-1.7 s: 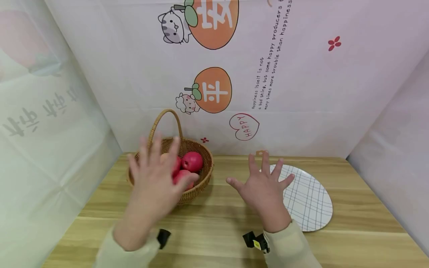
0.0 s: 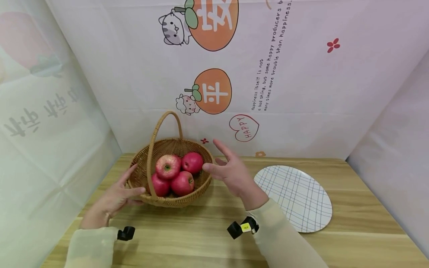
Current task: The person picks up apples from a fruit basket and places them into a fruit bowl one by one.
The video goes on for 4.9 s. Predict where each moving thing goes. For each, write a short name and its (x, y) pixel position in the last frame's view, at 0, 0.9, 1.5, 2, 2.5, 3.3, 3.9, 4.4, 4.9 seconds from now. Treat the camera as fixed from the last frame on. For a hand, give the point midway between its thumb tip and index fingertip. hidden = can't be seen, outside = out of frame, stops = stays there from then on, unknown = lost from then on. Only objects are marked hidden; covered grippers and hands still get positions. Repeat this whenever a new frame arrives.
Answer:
wicker basket with handle: (172, 172) (180, 175) (188, 177) (196, 179) stops
red apple with yellowish top: (168, 167) (168, 167) (168, 167) (168, 167) (168, 167) (168, 167) (199, 172) stops
left hand: (144, 176) (155, 179) (161, 179) (169, 182) stops
right hand: (212, 152) (208, 159) (212, 160) (210, 165) (209, 166) (200, 168) (197, 170) stops

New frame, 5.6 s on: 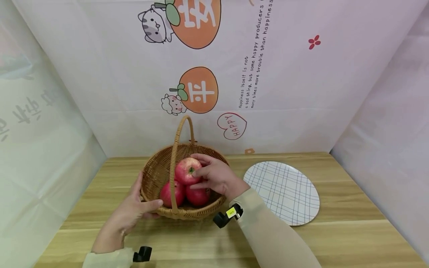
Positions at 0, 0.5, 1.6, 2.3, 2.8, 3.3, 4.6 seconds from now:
red apple with yellowish top: (188, 171) (197, 164) (248, 149) (274, 159) (270, 167) (266, 169) (263, 172)
right hand: (195, 165) (205, 157) (256, 143) (283, 153) (279, 162) (272, 165) (279, 151)

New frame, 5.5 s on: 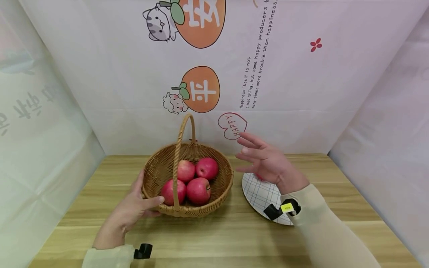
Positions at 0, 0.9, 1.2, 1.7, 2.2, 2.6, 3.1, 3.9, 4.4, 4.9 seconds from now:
wicker basket with handle: (188, 179) (190, 178) (191, 179) (193, 179) (194, 180) (194, 179) (197, 179) (195, 179) (196, 178) (192, 177)
left hand: (158, 182) (161, 182) (161, 182) (163, 183) (164, 184) (164, 183) (173, 182) (173, 188) stops
right hand: (244, 141) (216, 166) (212, 172) (209, 178) (204, 185) (201, 188) (199, 192) (199, 190) (198, 186) (201, 176)

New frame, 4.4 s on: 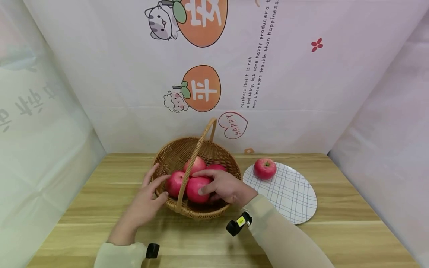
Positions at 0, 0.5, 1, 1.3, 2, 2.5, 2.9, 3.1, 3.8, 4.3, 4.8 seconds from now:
red apple: (198, 190) (200, 181) (208, 176) (211, 173) (247, 158) (286, 159) (296, 166) (298, 171) (297, 176) (296, 171) (295, 167)
right hand: (199, 185) (201, 174) (208, 169) (213, 166) (251, 151) (289, 150) (298, 156) (299, 160) (300, 167) (304, 163) (307, 161)

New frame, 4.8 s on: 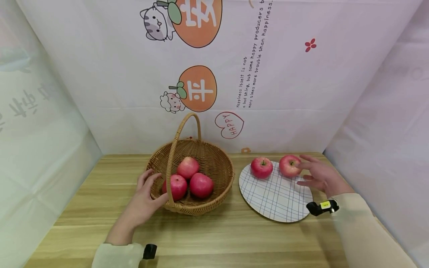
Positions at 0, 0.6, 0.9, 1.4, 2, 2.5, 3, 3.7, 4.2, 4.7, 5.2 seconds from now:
deep red apple: (201, 185) (201, 185) (201, 185) (201, 185) (201, 185) (201, 185) (206, 195) (201, 190) (202, 182) (203, 176) (228, 165)
right hand: (303, 159) (299, 144) (282, 139) (243, 139) (222, 158) (211, 170) (205, 182) (201, 183) (202, 176) (206, 169) (232, 157)

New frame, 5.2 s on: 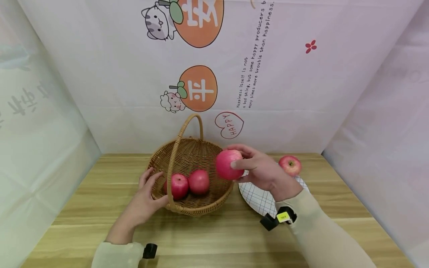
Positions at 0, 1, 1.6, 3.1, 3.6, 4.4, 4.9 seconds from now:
deep red apple: (229, 165) (264, 187) (264, 193) (257, 193) (257, 193) (257, 193) hidden
right hand: (232, 157) (262, 180) (262, 187) (264, 183) (275, 170) (239, 148) (219, 158)

